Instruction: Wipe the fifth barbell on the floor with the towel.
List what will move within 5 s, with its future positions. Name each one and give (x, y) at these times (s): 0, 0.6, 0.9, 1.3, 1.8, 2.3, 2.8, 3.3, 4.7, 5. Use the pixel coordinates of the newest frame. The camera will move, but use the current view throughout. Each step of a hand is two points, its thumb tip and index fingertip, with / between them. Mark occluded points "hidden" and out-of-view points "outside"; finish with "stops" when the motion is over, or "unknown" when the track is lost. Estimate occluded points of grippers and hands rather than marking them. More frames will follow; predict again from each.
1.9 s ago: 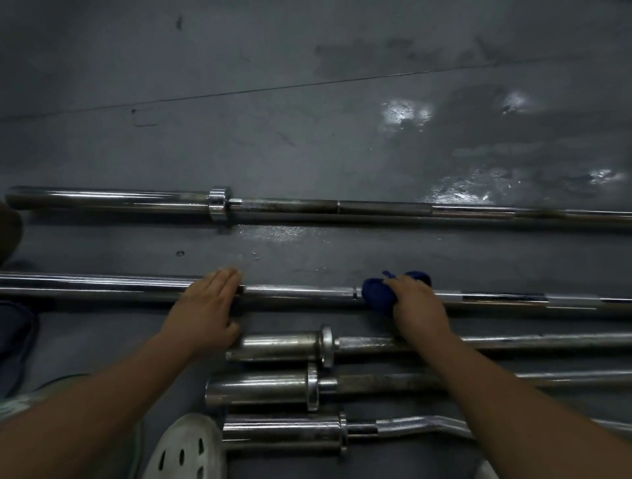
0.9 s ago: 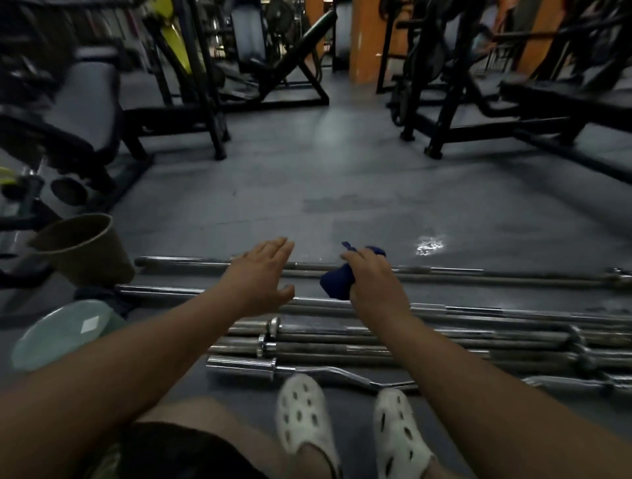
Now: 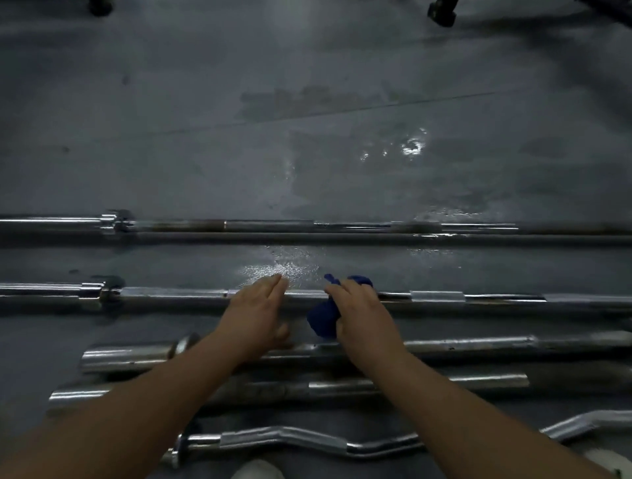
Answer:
blue towel: (337, 306) (391, 291) (366, 285) (369, 298) (455, 290) (439, 295) outside outside (507, 263) (600, 281)
long shiny chrome barbell: (436, 297) (437, 295) (434, 288) (437, 299) (430, 289) (431, 273) (431, 273) (431, 273) (312, 263) (327, 277)
left hand: (289, 324)/(287, 273) (301, 330)/(288, 285) (299, 308)/(290, 274) (300, 333)/(288, 296) (307, 305)/(287, 274) (337, 324)/(319, 282) outside/(525, 324) (620, 420)/(528, 317) (455, 297)/(428, 267) (462, 320)/(439, 288)
right hand: (341, 317)/(326, 282) (383, 313)/(377, 289) (368, 307)/(356, 281) (357, 313)/(343, 285) (454, 309)/(441, 283) (445, 311)/(429, 284) outside outside (491, 275)/(479, 259) (590, 288)/(573, 275)

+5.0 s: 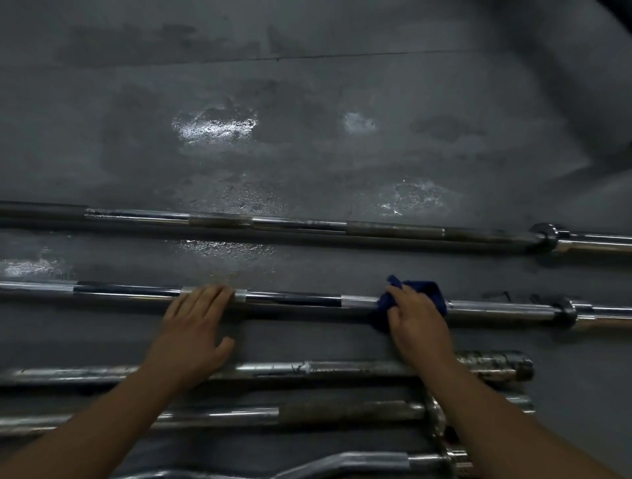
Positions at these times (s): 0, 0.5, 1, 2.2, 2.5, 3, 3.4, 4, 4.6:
blue towel: (411, 300) (467, 330) outside (481, 312) (511, 296) (524, 324) outside outside outside
long shiny chrome barbell: (39, 287) (18, 315) (18, 315) (177, 304) (194, 279) (203, 310) (211, 313) stops
left hand: (226, 343)/(226, 299) (260, 390)/(252, 306) outside (441, 334)/(420, 295) (433, 304)/(410, 279) (463, 349)/(425, 313) outside outside (560, 319)/(537, 259)
right hand: (397, 308)/(389, 290) (460, 353)/(446, 313) outside (485, 324)/(461, 301) (496, 314)/(478, 288) (539, 349)/(516, 311) outside outside outside

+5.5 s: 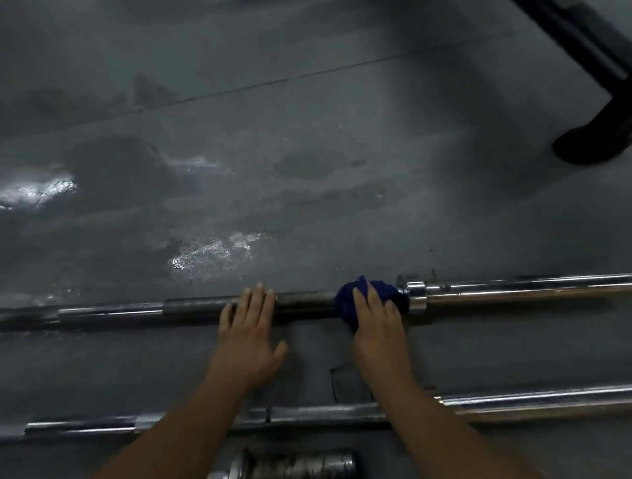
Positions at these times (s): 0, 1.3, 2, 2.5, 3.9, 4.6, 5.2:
blue towel: (368, 300) (365, 269) (378, 306) (374, 310) (330, 284) (360, 285) (310, 325)
long barbell with dark grips: (28, 316) (38, 296) (37, 329) (50, 318) (51, 309) (30, 310) (13, 345)
left hand: (286, 339)/(269, 288) (276, 311)/(272, 263) (280, 345)/(274, 293) (279, 331)/(279, 280) (308, 330)/(305, 281) (259, 321)/(259, 289) (248, 368)/(252, 325)
right hand: (365, 334)/(360, 291) (351, 294)/(348, 263) (371, 327)/(372, 300) (374, 307)/(374, 300) (330, 297)/(331, 275) (343, 283)/(340, 283) (280, 323)/(278, 317)

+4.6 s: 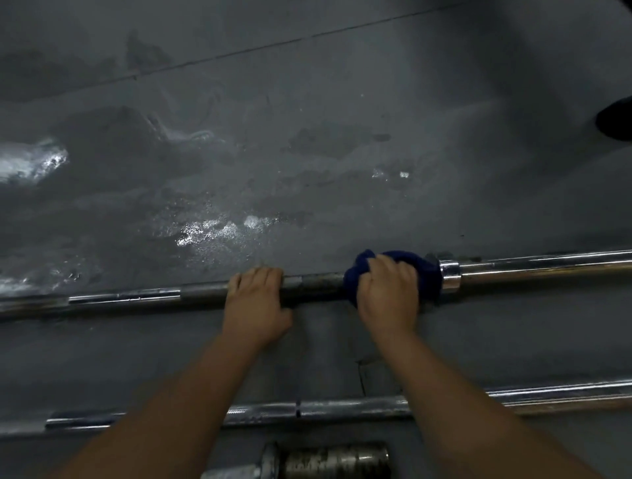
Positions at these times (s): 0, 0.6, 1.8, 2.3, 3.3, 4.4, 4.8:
blue towel: (392, 276) (340, 319) (331, 279) (318, 288) outside outside (191, 444)
long barbell with dark grips: (35, 304) (18, 343) (27, 305) (26, 315) (13, 359) stops
left hand: (283, 314)/(280, 279) (276, 366)/(275, 318) (280, 314)/(273, 263) (279, 331)/(270, 279) outside/(188, 443) outside (105, 460)/(96, 382)
right hand: (374, 274)/(368, 272) (307, 317)/(303, 310) (287, 303)/(293, 263) (294, 308)/(278, 282) outside/(428, 455) outside (210, 438)/(201, 407)

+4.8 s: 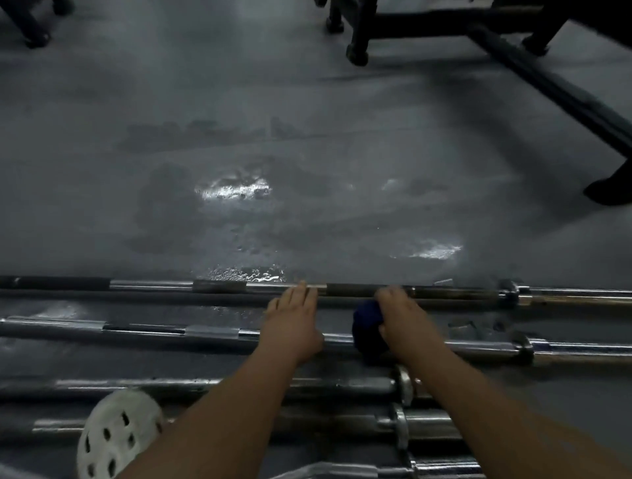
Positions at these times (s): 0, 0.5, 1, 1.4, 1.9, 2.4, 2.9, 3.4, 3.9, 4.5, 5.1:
blue towel: (369, 327) (353, 285) (367, 290) (370, 289) (358, 271) (363, 273) (392, 278) (397, 292) (392, 314) (331, 329) (350, 317)
long barbell with dark grips: (219, 286) (219, 285) (219, 285) (220, 283) (225, 262) (227, 258) (223, 275) (219, 288) (217, 293) stops
left hand: (320, 327)/(314, 282) (298, 332)/(302, 298) (321, 328)/(327, 295) (333, 319)/(330, 287) (341, 287)/(340, 255) (337, 285)/(340, 253) (332, 303)/(341, 279) (333, 317)/(339, 276) (302, 334)/(315, 294) (324, 377)/(333, 325) (328, 323)/(348, 307)
right hand: (384, 321)/(377, 303) (338, 288)/(337, 280) (367, 286)/(371, 278) (359, 289)/(367, 295) (343, 271)/(334, 268) (366, 263)/(365, 269) (381, 282)/(384, 276) (372, 304)/(367, 294) (397, 312)/(398, 303) (341, 307)/(318, 308) (352, 302)/(335, 291)

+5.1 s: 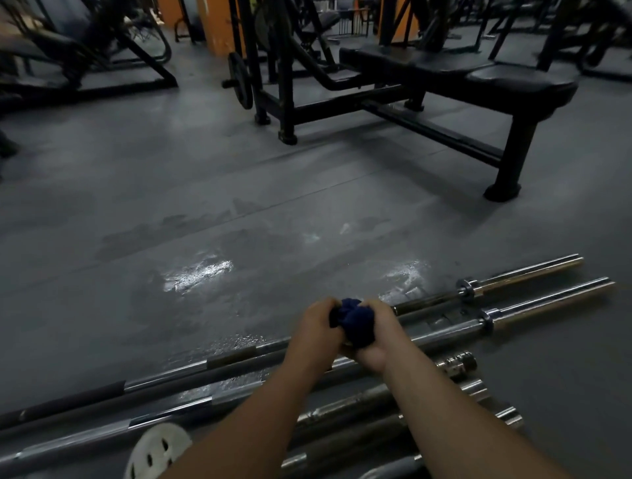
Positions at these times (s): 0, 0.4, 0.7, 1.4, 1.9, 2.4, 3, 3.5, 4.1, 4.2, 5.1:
blue towel: (354, 322) (365, 313) (376, 302) (362, 314) (381, 297) (358, 300) (344, 298) (353, 295) (327, 312) (351, 305) (325, 316)
long barbell with dark grips: (232, 357) (232, 357) (232, 357) (232, 353) (235, 334) (232, 335) (232, 321) (233, 315) (229, 323) (231, 322) (234, 350)
left hand: (340, 332)/(350, 314) (338, 318)/(334, 300) (331, 316)/(333, 300) (321, 348)/(321, 332) (319, 322)/(317, 317) (320, 317)/(317, 314) (314, 302)/(308, 295) (316, 325)/(307, 289) (316, 325)/(310, 297) (313, 327)/(310, 299) (260, 349)/(258, 336)
right hand: (352, 310)/(337, 310) (343, 320)/(352, 317) (373, 300)/(378, 292) (363, 325)/(361, 313) (376, 310)/(378, 297) (353, 316)/(355, 302) (348, 304)/(345, 291) (360, 297)/(359, 285) (329, 307)/(326, 304) (355, 303)/(352, 298) (322, 327)/(318, 312)

